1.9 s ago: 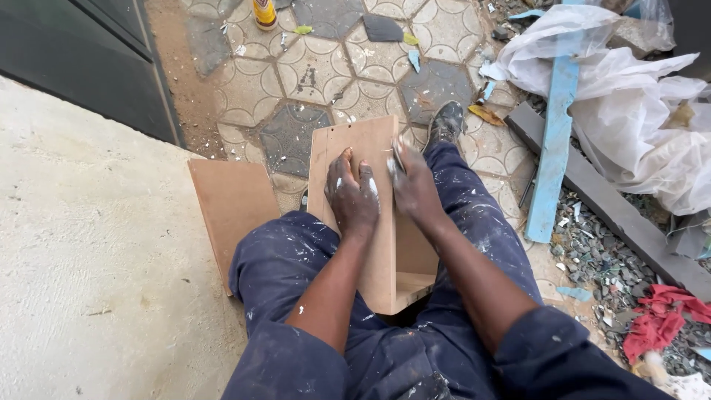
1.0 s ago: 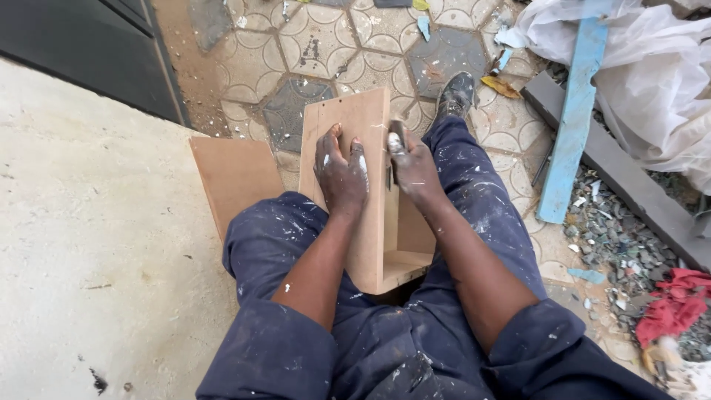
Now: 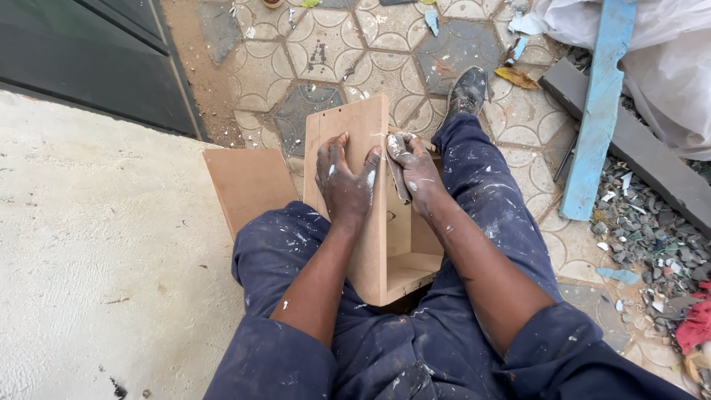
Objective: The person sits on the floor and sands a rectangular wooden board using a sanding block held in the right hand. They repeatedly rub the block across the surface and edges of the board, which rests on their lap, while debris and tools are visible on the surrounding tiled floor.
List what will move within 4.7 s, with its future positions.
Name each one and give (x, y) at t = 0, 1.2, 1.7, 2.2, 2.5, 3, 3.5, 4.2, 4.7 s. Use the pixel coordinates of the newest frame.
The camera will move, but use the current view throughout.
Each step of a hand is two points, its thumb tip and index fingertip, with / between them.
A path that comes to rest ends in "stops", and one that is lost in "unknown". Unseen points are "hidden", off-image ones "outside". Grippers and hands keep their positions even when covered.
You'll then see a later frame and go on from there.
folded grey sandpaper: (398, 176) (398, 191) (400, 185) (400, 185) (400, 183) (402, 186) (397, 194) (389, 183) (391, 176)
left hand: (378, 147)/(348, 136) (375, 141)/(347, 133) (378, 140)/(349, 132) (376, 142)/(347, 134) (376, 142)/(348, 132) (377, 140)/(348, 133) (374, 138)/(348, 132) (357, 143)/(349, 128) (357, 144)/(349, 129)
right hand: (390, 139)/(393, 136) (386, 162)/(391, 176) (393, 157)/(396, 171) (391, 154)/(397, 166) (388, 150)/(391, 160) (389, 148)/(396, 168) (389, 153)/(393, 175) (394, 153)/(389, 150) (396, 145)/(391, 142)

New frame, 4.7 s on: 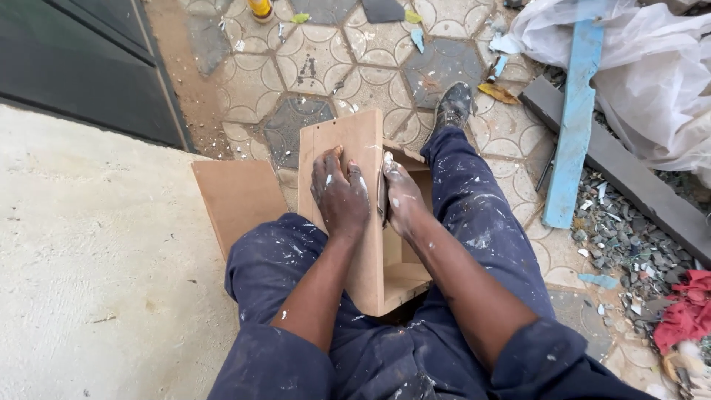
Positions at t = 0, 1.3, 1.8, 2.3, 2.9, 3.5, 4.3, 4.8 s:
folded grey sandpaper: (383, 193) (387, 200) (384, 206) (382, 199) (386, 168) (394, 244) (418, 207) (413, 251)
left hand: (351, 164)/(343, 149) (354, 164)/(344, 148) (354, 163)/(344, 147) (353, 164)/(342, 148) (353, 165)/(345, 152) (353, 163)/(345, 148) (388, 242)/(365, 206) (387, 205)/(378, 188)
right hand: (389, 163)/(384, 160) (387, 174)/(389, 167) (380, 174)/(388, 174) (385, 171)/(390, 169) (372, 160)/(374, 154) (383, 216)/(378, 221) (419, 201)/(408, 195) (410, 266)/(413, 254)

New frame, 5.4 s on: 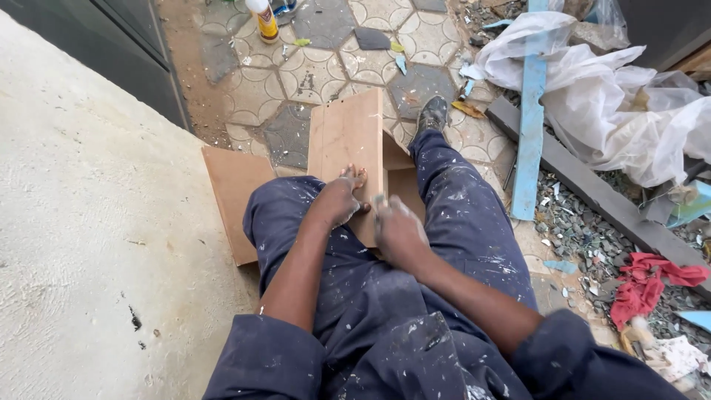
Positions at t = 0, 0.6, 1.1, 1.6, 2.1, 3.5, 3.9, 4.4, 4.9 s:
folded grey sandpaper: (380, 208) (381, 163) (381, 162) (382, 160) (382, 185) (407, 216) (379, 231) (380, 232) (386, 228)
left hand: (363, 206)/(367, 183) (366, 205)/(363, 170) (368, 206)/(363, 170) (368, 206)/(362, 170) (360, 203)/(361, 172) (381, 254)/(371, 206) (358, 245)/(376, 208) (356, 241)/(374, 206) (367, 250)/(370, 211)
right hand: (382, 221)/(383, 216) (378, 176)/(384, 175) (382, 176)/(385, 174) (380, 170)/(385, 168) (372, 201)/(381, 205) (406, 208)/(408, 202) (382, 251)/(384, 253) (384, 254)/(389, 266) (388, 246)/(391, 249)

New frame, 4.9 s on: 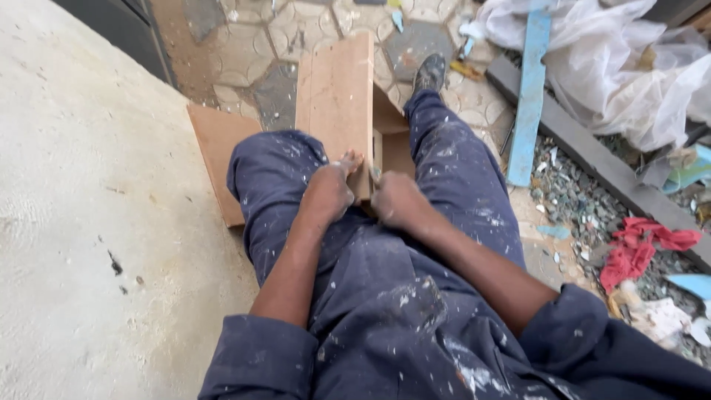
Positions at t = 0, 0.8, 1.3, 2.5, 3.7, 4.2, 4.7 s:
folded grey sandpaper: (375, 178) (408, 157) (385, 174) (376, 195) (379, 192) (366, 196) (398, 172)
left hand: (356, 201)/(358, 162) (372, 199)/(358, 150) (356, 160)/(351, 145) (358, 164)/(353, 146) (360, 161)/(354, 144) (354, 164)/(354, 145) (372, 168)/(353, 139)
right hand: (377, 195)/(380, 200) (399, 161)/(415, 152) (399, 191)/(386, 174) (380, 209)/(381, 207) (378, 211)/(383, 203) (358, 225)/(361, 215) (399, 171)/(395, 157)

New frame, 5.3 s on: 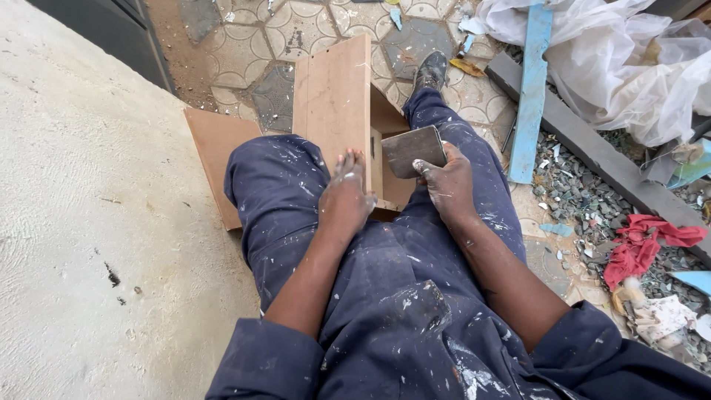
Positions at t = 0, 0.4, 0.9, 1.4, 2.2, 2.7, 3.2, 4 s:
folded grey sandpaper: (412, 152) (392, 180) (379, 193) (378, 192) (378, 191) (369, 199) (427, 158) (414, 171)
left hand: (371, 195)/(359, 156) (359, 210)/(361, 163) (361, 201)/(363, 165) (348, 184)/(361, 165) (344, 179)/(359, 162) (339, 182)/(356, 163) (362, 190)/(353, 164) (369, 167)/(346, 142)
right hand: (416, 161)/(422, 152) (393, 178)/(395, 175) (380, 213)/(386, 222) (381, 210)/(391, 222) (382, 210)/(389, 220) (374, 217)/(361, 190) (421, 172)/(424, 175) (419, 176)/(419, 166)

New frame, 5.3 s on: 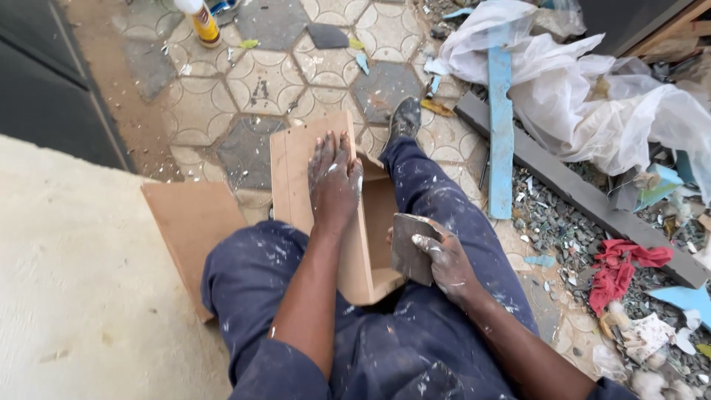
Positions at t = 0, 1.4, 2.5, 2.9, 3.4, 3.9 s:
open wooden box: (336, 209) (341, 219) (338, 219) (345, 223) (354, 219) (360, 214)
folded grey sandpaper: (413, 248) (358, 177) (362, 189) (375, 179) (383, 179) (386, 167)
left hand: (357, 165)/(345, 136) (340, 143)/(316, 129) (337, 143)/(311, 128) (348, 168)/(310, 134) (346, 199)/(295, 154) (333, 175)/(296, 151)
right hand: (408, 235)/(398, 220) (353, 197)/(352, 179) (371, 201)/(356, 190) (376, 192)/(364, 171) (373, 181)/(380, 161) (377, 184)/(385, 142)

